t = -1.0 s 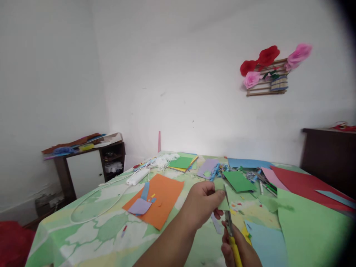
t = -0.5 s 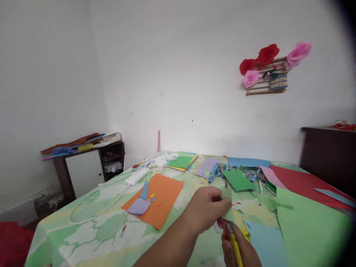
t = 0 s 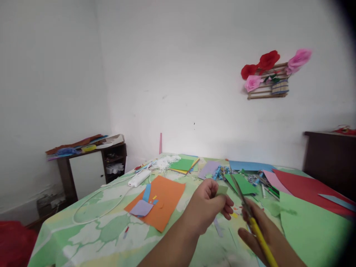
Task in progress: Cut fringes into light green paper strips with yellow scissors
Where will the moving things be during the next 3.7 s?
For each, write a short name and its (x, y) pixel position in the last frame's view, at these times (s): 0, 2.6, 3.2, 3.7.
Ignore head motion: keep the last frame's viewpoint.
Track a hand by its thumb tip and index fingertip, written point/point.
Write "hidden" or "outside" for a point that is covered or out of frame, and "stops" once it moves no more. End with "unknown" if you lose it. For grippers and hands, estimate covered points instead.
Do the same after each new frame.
yellow-handled scissors: (249, 214) (260, 228) (260, 232) (256, 230)
light green paper strip: (222, 191) (220, 213) (220, 216) (217, 216)
left hand: (227, 201)/(221, 195) (224, 216)/(234, 234) (227, 213)/(237, 231) (225, 219)/(230, 240)
right hand: (235, 224)/(238, 201) (261, 257)/(260, 205) (264, 265)/(257, 209) (258, 261)/(255, 210)

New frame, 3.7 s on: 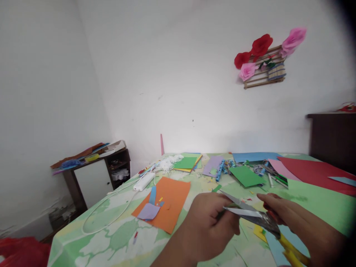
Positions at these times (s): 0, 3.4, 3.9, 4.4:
light green paper strip: (221, 214) (221, 206) (219, 209) (218, 210)
left hand: (231, 215)/(237, 238) (228, 210)/(227, 226) (228, 214)/(227, 226) (227, 210)/(229, 228)

